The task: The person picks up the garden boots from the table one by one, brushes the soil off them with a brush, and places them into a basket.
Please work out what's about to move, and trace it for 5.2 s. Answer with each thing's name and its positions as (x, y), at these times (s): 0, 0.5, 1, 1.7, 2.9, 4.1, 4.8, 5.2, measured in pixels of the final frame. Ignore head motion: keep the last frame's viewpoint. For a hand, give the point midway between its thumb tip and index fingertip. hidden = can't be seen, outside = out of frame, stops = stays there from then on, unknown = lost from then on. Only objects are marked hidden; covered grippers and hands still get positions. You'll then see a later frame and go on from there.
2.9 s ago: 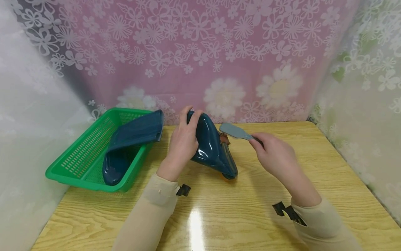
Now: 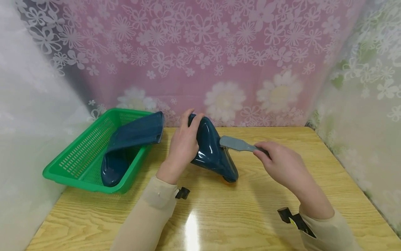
gray-blue cleaning brush: (243, 146) (242, 145) (243, 145) (245, 149) (246, 145) (260, 139) (289, 142) (296, 146)
brown soil clump: (224, 144) (220, 143) (221, 143) (220, 142) (221, 140) (238, 132) (268, 133) (277, 137)
right hand: (258, 150) (256, 149) (258, 149) (259, 154) (259, 149) (272, 146) (301, 153) (311, 159)

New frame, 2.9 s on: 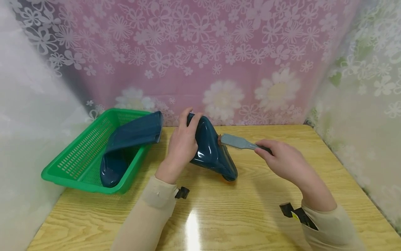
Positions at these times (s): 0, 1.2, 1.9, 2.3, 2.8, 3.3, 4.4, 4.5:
gray-blue cleaning brush: (244, 144) (259, 138) (287, 141) (295, 144) (310, 147) (310, 159) stops
brown soil clump: (220, 139) (237, 131) (266, 132) (276, 135) (294, 133) (295, 142) stops
left hand: (201, 123) (201, 123) (203, 122) (204, 122) (205, 123) (201, 124) (214, 134) (221, 134)
right hand: (258, 147) (271, 144) (300, 151) (309, 157) (319, 163) (318, 170) stops

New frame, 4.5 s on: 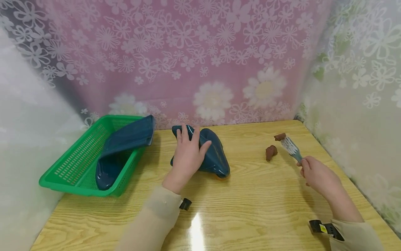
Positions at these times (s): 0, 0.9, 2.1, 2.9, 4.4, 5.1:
dark blue rubber boot: (204, 152) (216, 154) (217, 157) (214, 129) (110, 132) (109, 143)
gray-blue cleaning brush: (294, 152) (297, 152) (294, 152) (290, 149) (280, 146) (283, 147)
brown soil clump: (280, 137) (282, 137) (281, 137) (277, 134) (266, 131) (269, 132)
left hand: (208, 134) (231, 145) (235, 157) (225, 128) (126, 123) (120, 134)
right hand: (304, 163) (307, 162) (304, 162) (300, 159) (289, 154) (293, 156)

